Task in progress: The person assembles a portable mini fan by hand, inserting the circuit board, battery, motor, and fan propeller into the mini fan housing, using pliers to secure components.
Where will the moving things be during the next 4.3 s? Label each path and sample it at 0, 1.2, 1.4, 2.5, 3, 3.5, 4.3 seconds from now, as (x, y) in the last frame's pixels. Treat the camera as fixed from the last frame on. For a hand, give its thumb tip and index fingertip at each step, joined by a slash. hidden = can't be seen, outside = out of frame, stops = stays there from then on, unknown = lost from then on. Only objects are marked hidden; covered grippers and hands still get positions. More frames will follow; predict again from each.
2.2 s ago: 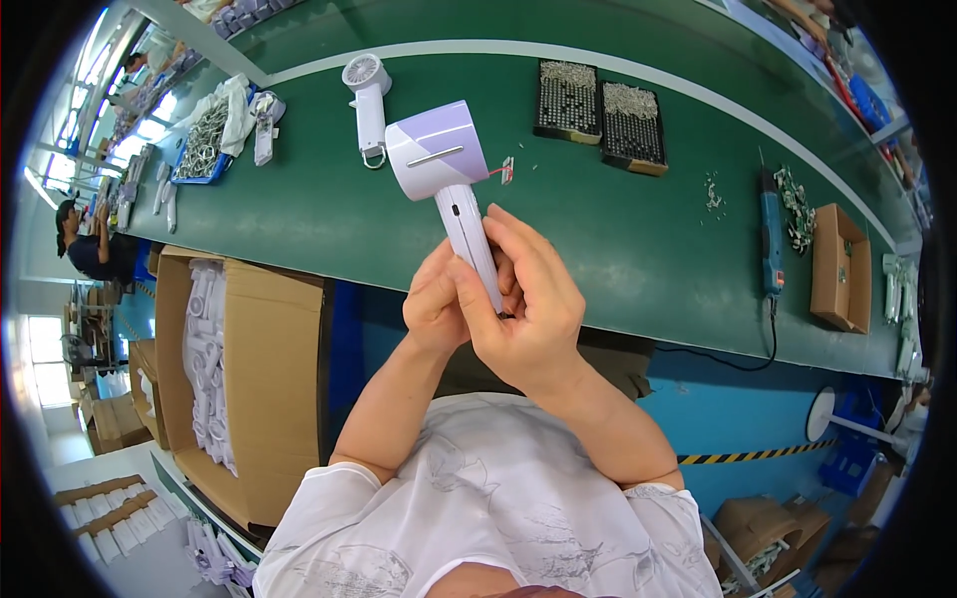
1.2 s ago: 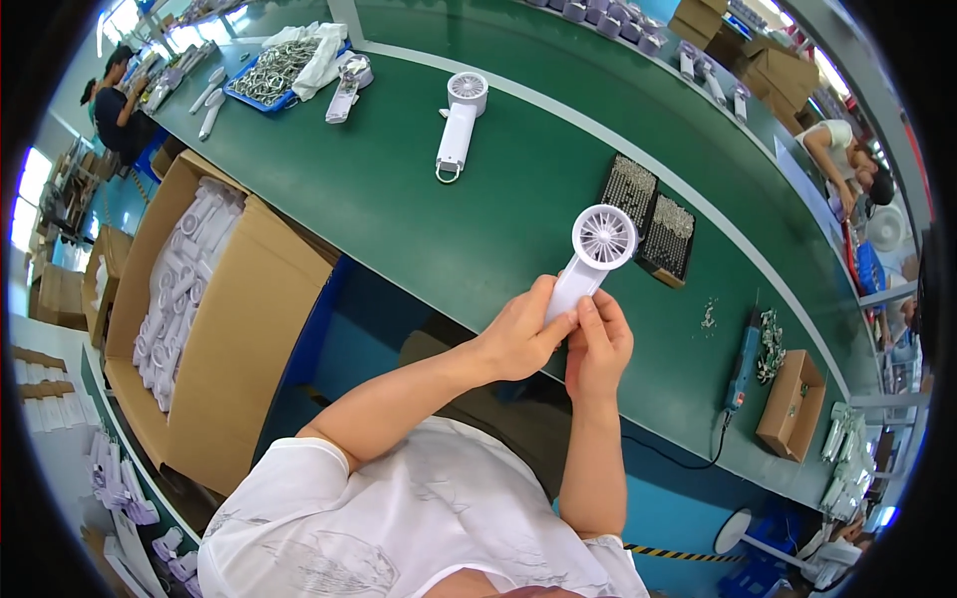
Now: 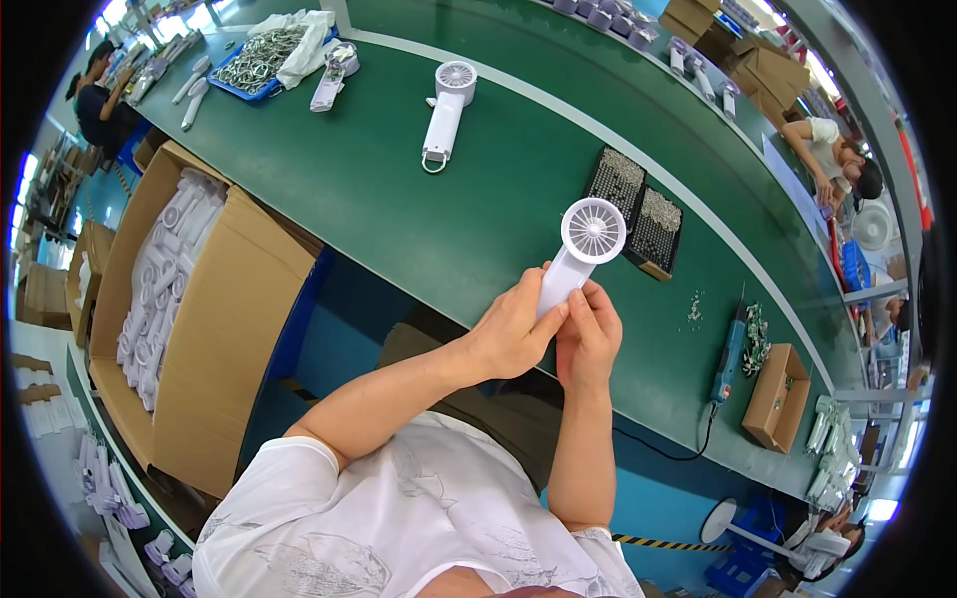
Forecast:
lavender and white mini fan: (579, 260) (531, 229) (498, 211) (727, 347) (723, 361) (621, 299) (620, 294)
left hand: (558, 307)/(554, 276) (505, 293)/(540, 269) (478, 292)/(521, 274) (664, 411)/(663, 348) (685, 411)/(673, 375) (589, 352)/(579, 301) (590, 343)/(579, 307)
right hand: (577, 291)/(567, 272) (512, 285)/(550, 262) (484, 286)/(541, 265) (677, 318)/(661, 286) (616, 368)/(597, 315) (614, 338)/(605, 304) unknown

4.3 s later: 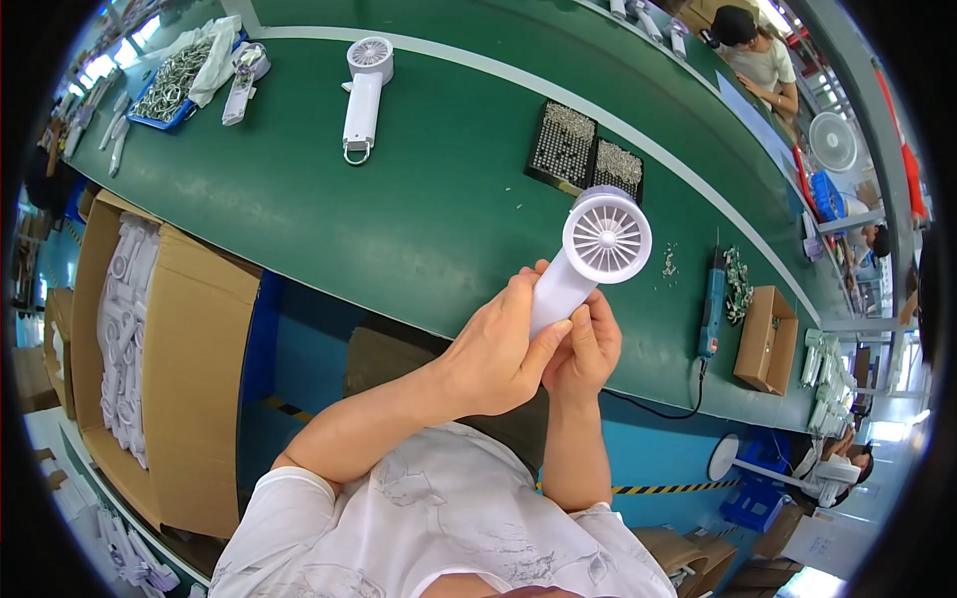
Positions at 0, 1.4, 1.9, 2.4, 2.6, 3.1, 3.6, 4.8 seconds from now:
lavender and white mini fan: (583, 266) (579, 261) (577, 261) (571, 260) (571, 259) (568, 257) (535, 244) (418, 228)
left hand: (557, 326)/(539, 286) (554, 322)/(537, 284) (551, 320)/(537, 282) (548, 320)/(536, 282) (552, 322)/(532, 278) (548, 319)/(534, 277) (535, 320)/(536, 287) (441, 292)/(497, 276)

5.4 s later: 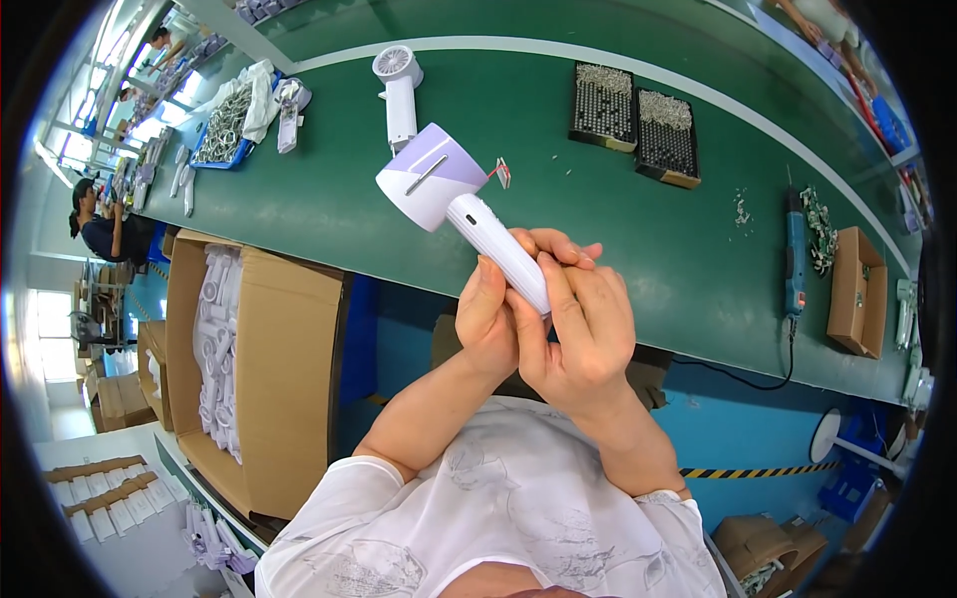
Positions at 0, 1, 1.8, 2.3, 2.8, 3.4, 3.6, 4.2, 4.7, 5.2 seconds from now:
lavender and white mini fan: (459, 206) (458, 195) (501, 200) (486, 216) (448, 278) (446, 304) (450, 306) (660, 245) (680, 276) (677, 279)
left hand: (477, 259)/(535, 249) (465, 238)/(522, 235) (538, 258)/(551, 230) (514, 274)/(556, 244) (495, 315)/(529, 274) (481, 335)/(506, 290) (484, 344)/(505, 289) (605, 309)/(597, 272) (610, 329)/(612, 285) (600, 326)/(611, 284)
right hand: (527, 290)/(548, 256) (520, 293)/(545, 257) (555, 286)/(577, 256) (542, 307)/(570, 273) (505, 326)/(528, 278) (505, 341)/(523, 292) (510, 338)/(521, 292) (640, 293)/(613, 268) (646, 332)/(631, 273) (630, 329)/(623, 277)

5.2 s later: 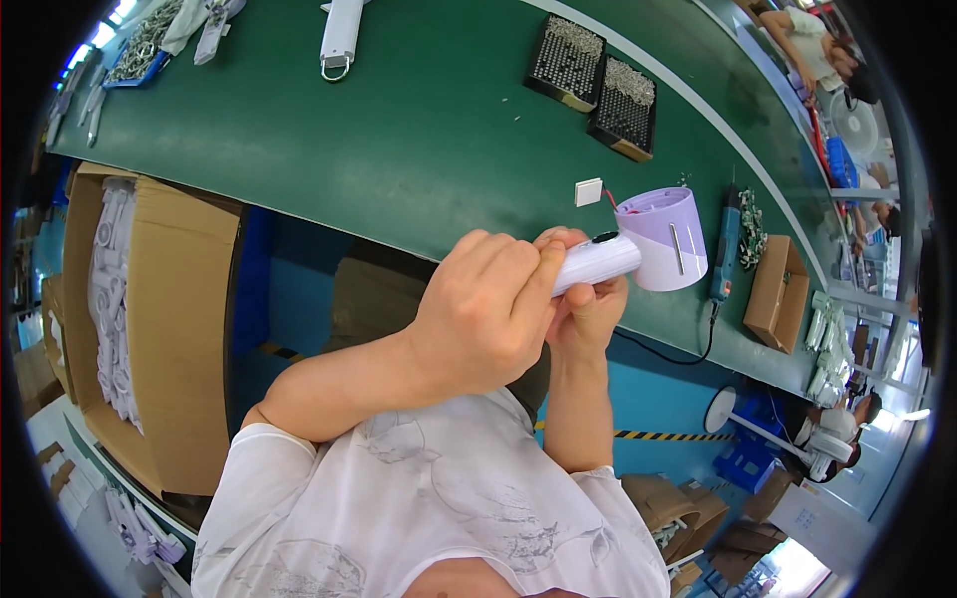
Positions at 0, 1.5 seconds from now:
lavender and white mini fan: (630, 251) (454, 139)
left hand: (539, 288)/(562, 246) (473, 207)/(480, 190)
right hand: (573, 295)/(564, 238) (489, 262)/(494, 230)

